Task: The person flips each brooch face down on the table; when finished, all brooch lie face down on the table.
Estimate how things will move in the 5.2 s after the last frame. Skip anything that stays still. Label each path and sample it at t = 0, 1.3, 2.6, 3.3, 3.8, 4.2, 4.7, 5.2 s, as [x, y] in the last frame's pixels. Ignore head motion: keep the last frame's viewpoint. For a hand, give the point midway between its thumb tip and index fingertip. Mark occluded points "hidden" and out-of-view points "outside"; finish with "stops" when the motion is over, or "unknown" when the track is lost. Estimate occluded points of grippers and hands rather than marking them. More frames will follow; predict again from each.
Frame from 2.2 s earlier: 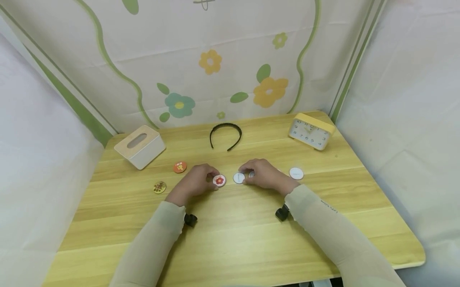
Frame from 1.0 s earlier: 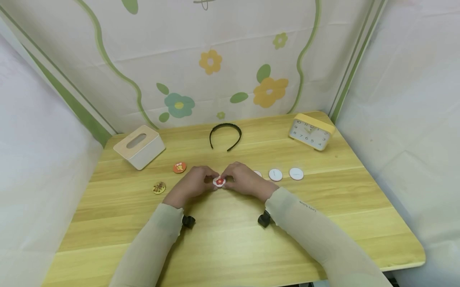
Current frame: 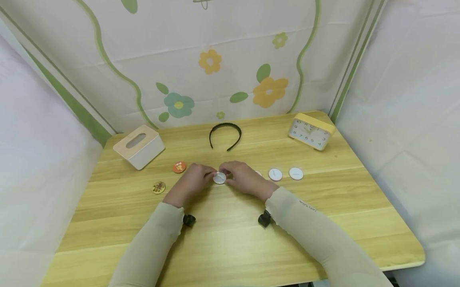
left hand: [216, 175] [218, 181] [198, 181] [192, 186] [200, 186] stops

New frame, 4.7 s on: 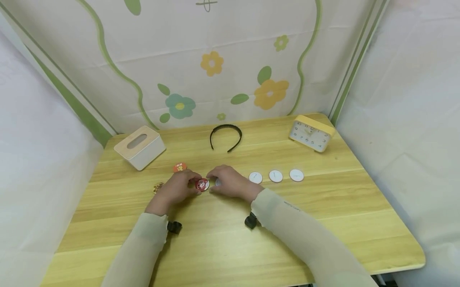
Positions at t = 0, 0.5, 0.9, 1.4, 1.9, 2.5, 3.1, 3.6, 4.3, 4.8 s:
orange round brooch: [180, 167] [180, 167] [180, 167] [180, 167] [180, 167] [180, 167] [180, 168] [181, 168] [184, 180] [184, 187]
left hand: [200, 187] [201, 187] [201, 186] [198, 178] [200, 181] [201, 186] [182, 171] [178, 168] [182, 181] [181, 189]

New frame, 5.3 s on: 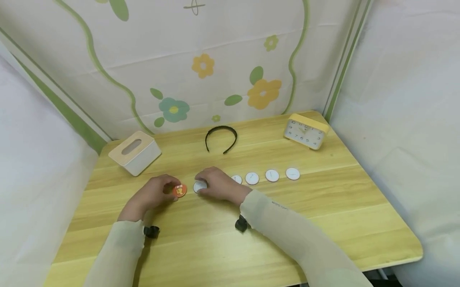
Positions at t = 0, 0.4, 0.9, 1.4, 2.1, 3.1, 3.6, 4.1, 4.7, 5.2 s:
left hand: [177, 193] [177, 192] [178, 193] [176, 192] [175, 187] [177, 193] [177, 192] [170, 190] [149, 196] [154, 195]
right hand: [195, 187] [183, 193] [180, 193] [179, 192] [180, 189] [182, 193] stops

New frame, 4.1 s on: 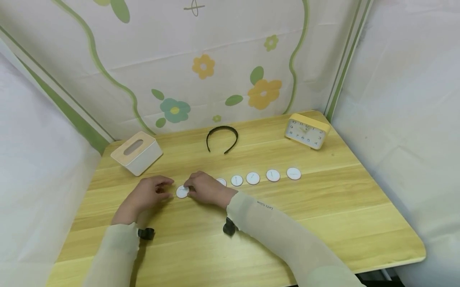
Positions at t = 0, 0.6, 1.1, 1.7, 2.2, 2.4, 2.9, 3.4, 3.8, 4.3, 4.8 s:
left hand: [171, 190] [151, 196] [155, 195] [155, 195] [156, 195] [156, 195] [157, 195] [157, 195] [157, 195] [157, 195] [154, 192]
right hand: [184, 193] [184, 193] [184, 193] [170, 194] [165, 195] [163, 196] [161, 197] [160, 195] [160, 196] [160, 196] [162, 190]

